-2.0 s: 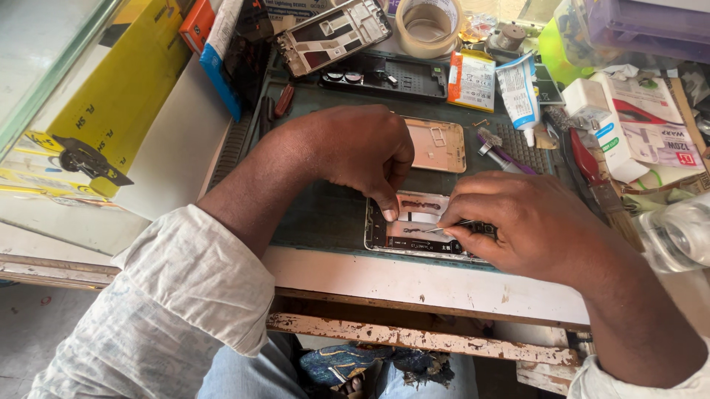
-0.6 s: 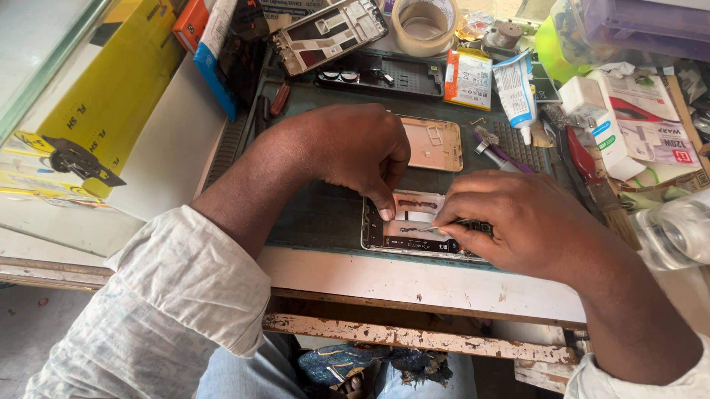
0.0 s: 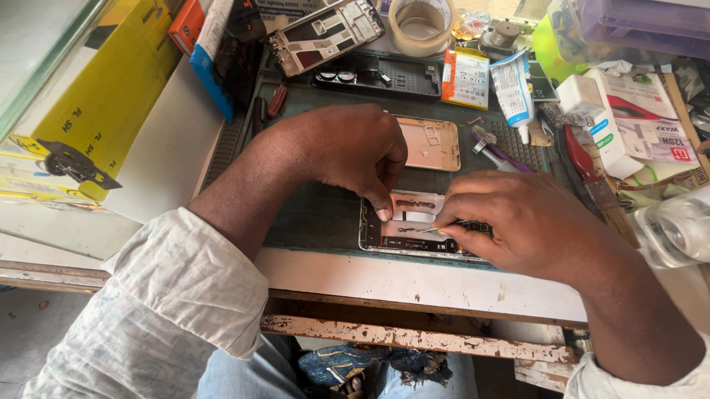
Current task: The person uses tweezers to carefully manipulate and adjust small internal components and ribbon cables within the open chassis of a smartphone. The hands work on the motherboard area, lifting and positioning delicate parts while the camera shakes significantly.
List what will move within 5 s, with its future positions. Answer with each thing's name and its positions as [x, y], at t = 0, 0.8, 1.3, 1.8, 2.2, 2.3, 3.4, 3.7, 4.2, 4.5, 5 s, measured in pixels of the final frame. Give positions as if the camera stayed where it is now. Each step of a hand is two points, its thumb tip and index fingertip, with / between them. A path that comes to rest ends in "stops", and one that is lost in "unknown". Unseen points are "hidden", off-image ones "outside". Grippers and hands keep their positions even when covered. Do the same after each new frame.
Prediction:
silver metal tweezers: [444, 227] [544, 128] [522, 140] [524, 147] stops
thin metal scraper blade tool: hidden [546, 218] [546, 218] [507, 221] [476, 224] [474, 224] [474, 223] [469, 222] [465, 224] stops
left hand: [382, 219]/[377, 190] [420, 230]/[425, 224] [410, 240]/[415, 228] [399, 191]/[372, 168] [370, 215]/[357, 177] [369, 215]/[357, 178] [371, 215]/[365, 179] stops
right hand: [449, 239]/[446, 225] [536, 145]/[536, 121] [526, 157]/[529, 130] [526, 213]/[521, 204] [487, 236]/[462, 222] [484, 237]/[464, 225] [482, 238]/[469, 229] [474, 240]/[464, 224] [471, 240]/[461, 225] stops

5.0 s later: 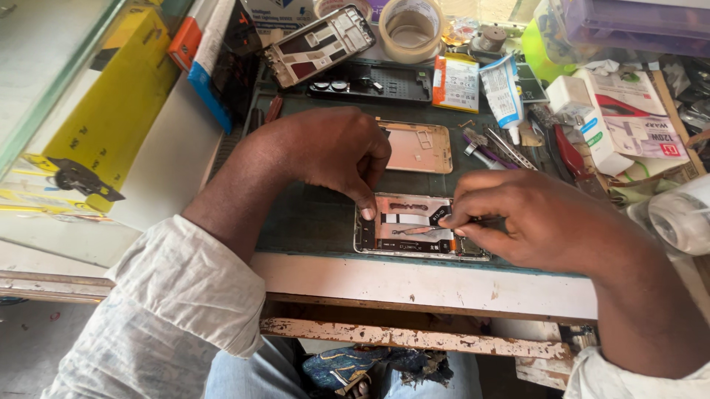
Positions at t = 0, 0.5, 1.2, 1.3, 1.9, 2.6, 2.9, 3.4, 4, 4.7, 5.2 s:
right hand: [461, 242]/[449, 228] [458, 239]/[448, 225] [465, 232]/[449, 222] [460, 232]/[446, 222] [459, 240]/[444, 227] [460, 237]/[449, 222] [464, 234]/[452, 225] [462, 238]/[450, 227] [464, 238]/[456, 225] [475, 239]/[467, 225] [476, 237]/[465, 225]

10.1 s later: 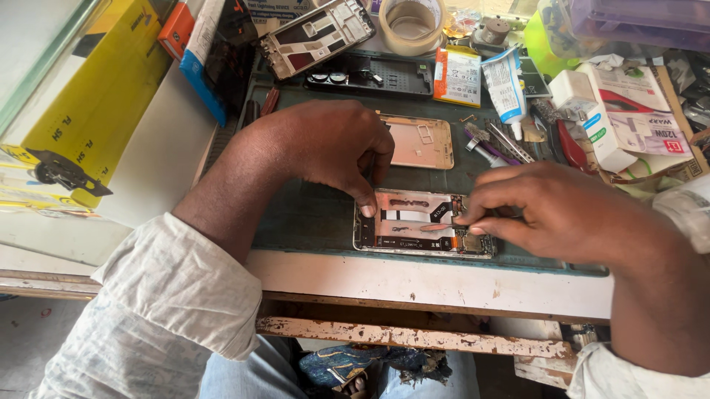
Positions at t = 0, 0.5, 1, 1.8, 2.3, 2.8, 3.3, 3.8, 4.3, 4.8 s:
thin metal scraper blade tool: [468, 224] [468, 224] [473, 225] [467, 223] [473, 223] [477, 223] [468, 226] [464, 203] [457, 193] [468, 192]
left hand: [365, 217]/[366, 181] [364, 217]/[366, 180] [364, 217]/[366, 179] [364, 217]/[368, 181] [366, 216]/[368, 179] [366, 217]/[368, 178] [366, 216]/[368, 178] [384, 214]/[375, 183] [408, 206]/[381, 194] [398, 206]/[389, 191]
right hand: [478, 234]/[469, 224] [475, 233]/[470, 224] [486, 235]/[477, 226] [480, 233]/[470, 221] [484, 234]/[478, 221] [481, 234]/[478, 225] [481, 236]/[472, 226] [476, 219]/[467, 205] [460, 210]/[452, 191] [468, 202]/[460, 184]

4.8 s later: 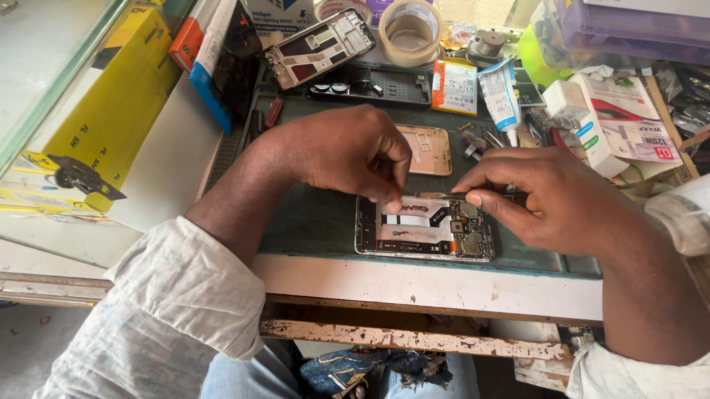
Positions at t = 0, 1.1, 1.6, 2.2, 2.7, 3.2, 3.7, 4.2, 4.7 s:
thin metal scraper blade tool: [466, 195] [448, 226] [452, 226] [454, 225] [441, 229] [452, 222] [458, 223] [450, 226] [444, 224]
left hand: [400, 208]/[391, 194] [361, 224]/[348, 190] stops
right hand: [466, 205]/[458, 188] [453, 242]/[445, 225] [455, 238]/[451, 224] [461, 236]/[453, 225] [446, 242]/[439, 229] [456, 236]/[455, 221] [464, 234]/[454, 224] [457, 238]/[446, 226] [455, 233]/[443, 222]

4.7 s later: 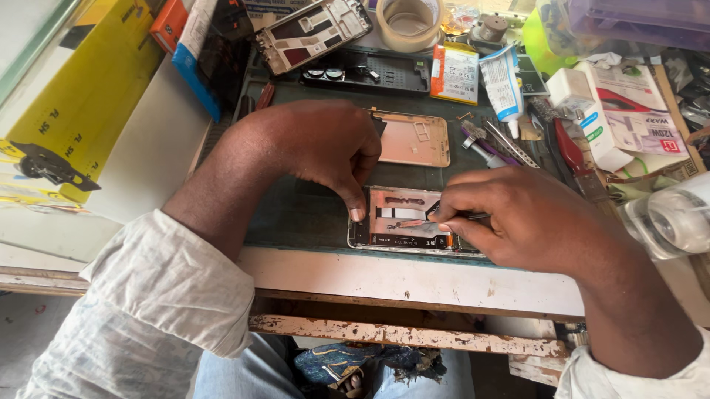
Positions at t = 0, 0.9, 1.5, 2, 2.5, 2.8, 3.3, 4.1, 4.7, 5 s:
thin metal scraper blade tool: [440, 221] [439, 224] [448, 218] [440, 221] [440, 223] [439, 224] [437, 223] [428, 225] stops
right hand: [452, 230]/[440, 219] [451, 235]/[440, 220] [450, 231]/[448, 217] [448, 234]/[441, 222] [445, 238]/[445, 225] [444, 238]/[442, 226] [447, 236]/[437, 225] [442, 236]/[433, 224] [437, 234]/[428, 223] [434, 236]/[423, 223]

